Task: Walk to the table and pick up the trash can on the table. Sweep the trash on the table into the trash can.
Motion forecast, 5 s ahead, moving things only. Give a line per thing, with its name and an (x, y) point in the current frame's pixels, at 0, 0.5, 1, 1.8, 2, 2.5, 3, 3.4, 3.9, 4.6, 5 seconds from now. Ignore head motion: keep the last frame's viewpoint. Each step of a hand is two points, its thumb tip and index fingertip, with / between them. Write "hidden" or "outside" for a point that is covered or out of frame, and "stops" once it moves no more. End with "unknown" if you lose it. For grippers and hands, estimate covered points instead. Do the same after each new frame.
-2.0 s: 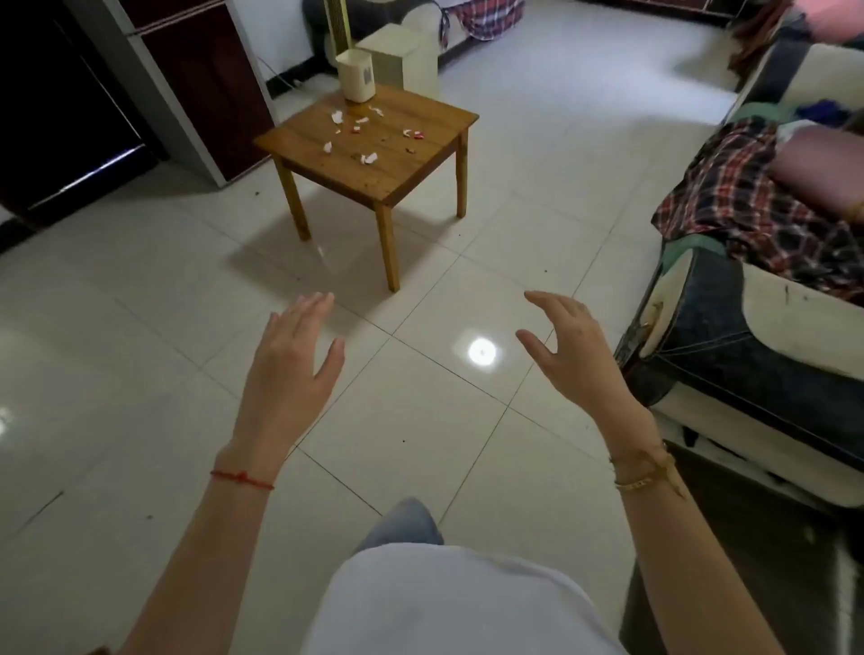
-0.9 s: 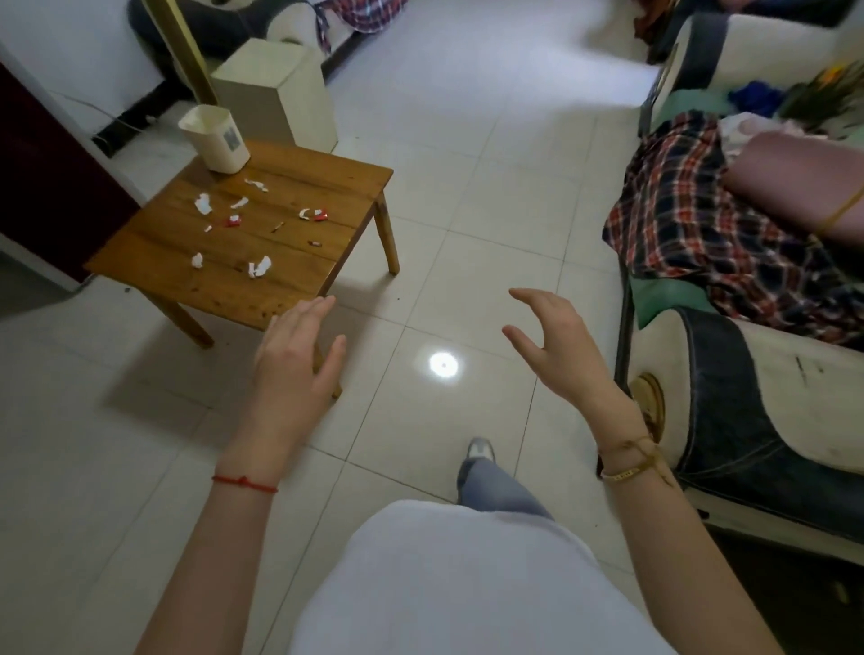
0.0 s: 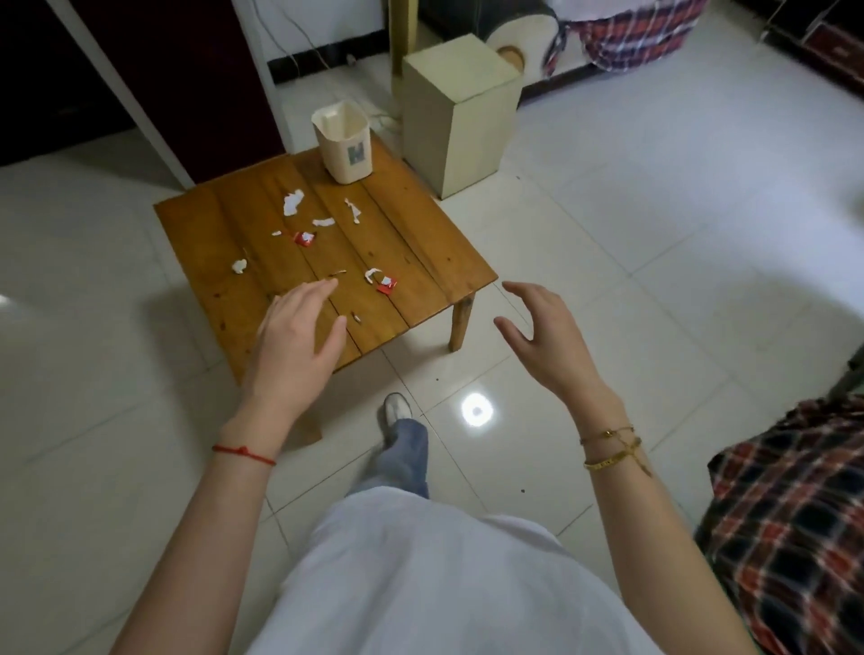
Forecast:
small cream plastic trash can: (343, 142) (343, 142) (343, 142) (342, 141) (342, 146) (336, 193) (366, 300) (400, 347) (401, 372) (391, 371) (391, 369)
red candy wrapper: (386, 284) (386, 284) (386, 284) (386, 284) (386, 284) (386, 284) (386, 284) (386, 284) (380, 289) (386, 335) (390, 364)
left hand: (341, 317)/(337, 281) (333, 161)/(323, 141) (325, 107)/(309, 97) (330, 136)/(325, 137) (323, 136)/(323, 140) (318, 188)/(315, 189) (345, 305)/(344, 301) (376, 358)/(368, 348) (382, 381)/(376, 376) (374, 375)/(371, 369) (370, 374)/(367, 370)
right hand: (498, 317)/(505, 285) (446, 159)/(451, 138) (406, 103)/(409, 93) (386, 140)/(385, 134) (389, 143)/(388, 137) (388, 179)/(387, 173) (385, 254)/(382, 245) (381, 278)/(373, 263) (374, 289)/(364, 267) (396, 355)/(378, 348) (364, 333)/(349, 316)

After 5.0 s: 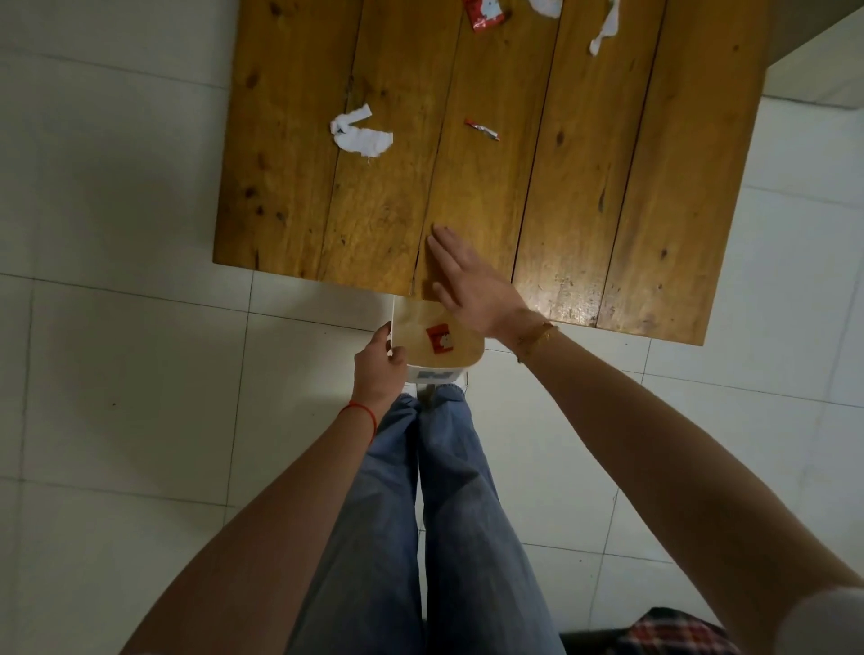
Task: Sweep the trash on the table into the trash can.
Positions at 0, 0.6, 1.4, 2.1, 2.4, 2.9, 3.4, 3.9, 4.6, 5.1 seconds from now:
small cream plastic trash can: (436, 340) (433, 337) (411, 333) (388, 346) (390, 357) (387, 356) (265, 333) outside outside outside
red candy wrapper: (440, 338) (435, 335) (415, 331) (405, 352) (400, 362) (369, 351) (320, 333) (2, 225) outside outside
torn white paper piece: (360, 134) (360, 134) (360, 134) (351, 295) (356, 324) (319, 334) (260, 349) outside outside outside
left hand: (397, 345)/(401, 327) (390, 344)/(393, 322) (371, 340)/(373, 321) (360, 349)/(362, 328) (355, 376)/(357, 355) (350, 377)/(350, 352) (215, 361)/(217, 325) outside outside outside
right hand: (436, 284)/(437, 235) (476, 177)/(488, 125) (398, 223)/(397, 175) (399, 339)/(370, 306) (404, 358)/(393, 322) (383, 344)/(367, 317) (342, 290)/(330, 233) outside/(30, 47) outside outside

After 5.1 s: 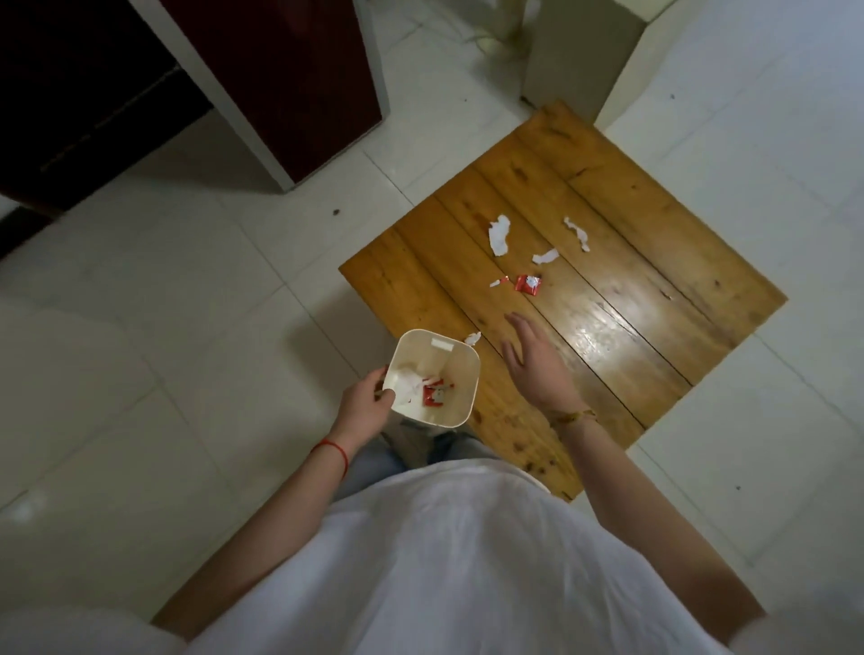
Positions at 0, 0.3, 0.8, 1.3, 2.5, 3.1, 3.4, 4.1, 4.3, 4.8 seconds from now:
small cream plastic trash can: (431, 380) (411, 373) (385, 387) (390, 386) (398, 384) (390, 378) (384, 368) (344, 360) (328, 334) (294, 232)
red candy wrapper: (528, 284) (528, 284) (528, 284) (528, 284) (465, 306) hidden hidden hidden hidden hidden
red candy wrapper: (432, 394) (409, 385) (379, 394) (390, 389) (406, 382) hidden hidden hidden hidden hidden
torn white paper piece: (406, 388) (387, 370) (365, 374) hidden hidden hidden hidden hidden hidden hidden
thin red and white wrapper sliver: (498, 282) (498, 282) (498, 282) (498, 282) (443, 293) (432, 295) hidden hidden hidden hidden
left hand: (388, 388)/(393, 366) (372, 371)/(386, 353) (357, 374)/(370, 364) (368, 374)/(376, 368) (373, 372)/(386, 359) (366, 368)/(375, 356) (359, 360)/(369, 348) (310, 356)/(322, 343) (290, 333)/(305, 322) (252, 219)/(275, 212)
right hand: (501, 339)/(506, 315) (483, 340)/(497, 321) (463, 357)/(479, 343) (434, 354)/(451, 336) (437, 322)/(451, 304) (416, 318)/(430, 298) (403, 336)/(414, 312) (373, 358)/(391, 339) (360, 341)/(381, 325) (329, 237)/(354, 223)

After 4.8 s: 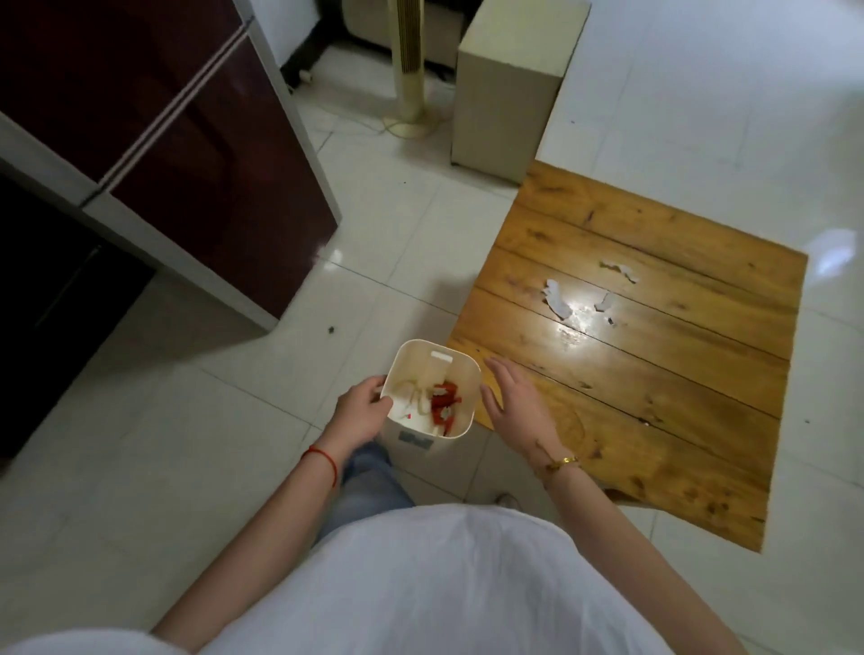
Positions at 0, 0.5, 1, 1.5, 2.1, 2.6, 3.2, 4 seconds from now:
small cream plastic trash can: (431, 393) (363, 289) (409, 215) (455, 199) (448, 228) (458, 254) (461, 253) (466, 242)
short white paper strip: (603, 303) (603, 303) (603, 303) (603, 303) (603, 303) (603, 303) (603, 303) (489, 237)
left hand: (385, 400)/(395, 380) (331, 270)/(341, 260) (390, 189)/(402, 191) (449, 169)/(459, 176) (452, 205)/(459, 213) (464, 233)/(470, 239) (467, 232)/(474, 238) (467, 225)/(476, 231)
right hand: (481, 385)/(487, 358) (416, 302)/(435, 284) (462, 241)/(487, 231) (509, 233)/(534, 241) (513, 262)/(534, 276) (519, 268)/(539, 276) (533, 263)/(556, 272) (467, 236)/(488, 240)

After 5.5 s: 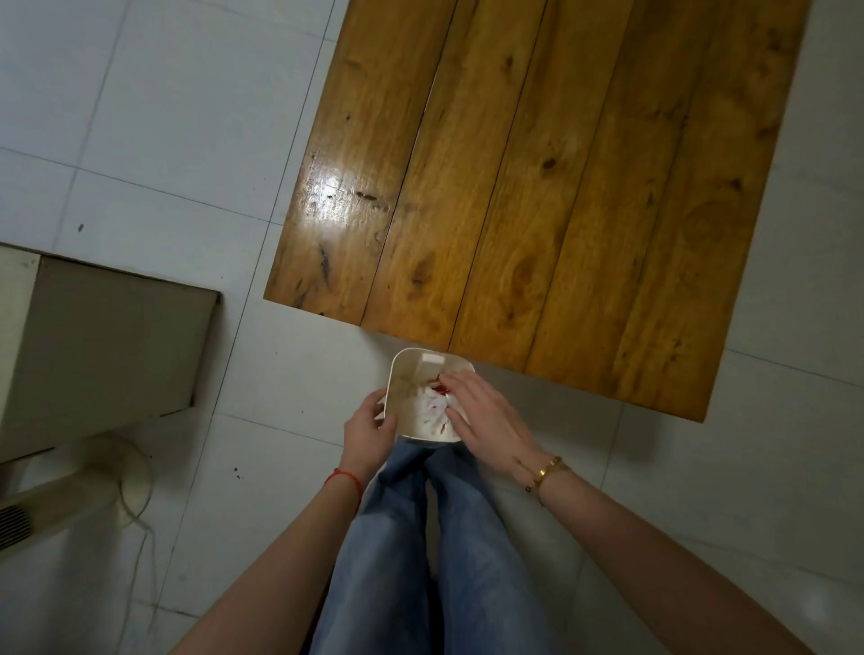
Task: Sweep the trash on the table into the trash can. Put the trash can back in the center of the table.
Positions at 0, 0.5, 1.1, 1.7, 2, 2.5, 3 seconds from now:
small cream plastic trash can: (428, 396) (443, 422) (504, 222) (510, 93) stops
left hand: (394, 407)/(390, 390) (403, 436)/(394, 413) (453, 232)/(444, 201) (462, 102)/(461, 76) (457, 104)/(464, 76) (458, 104)/(461, 80) (460, 100)/(456, 75)
right hand: (448, 406)/(443, 375) (483, 430)/(483, 424) (557, 237)/(546, 239) (554, 112)/(553, 115) (553, 114)/(554, 111) (550, 112)/(548, 123) (550, 111)/(556, 121)

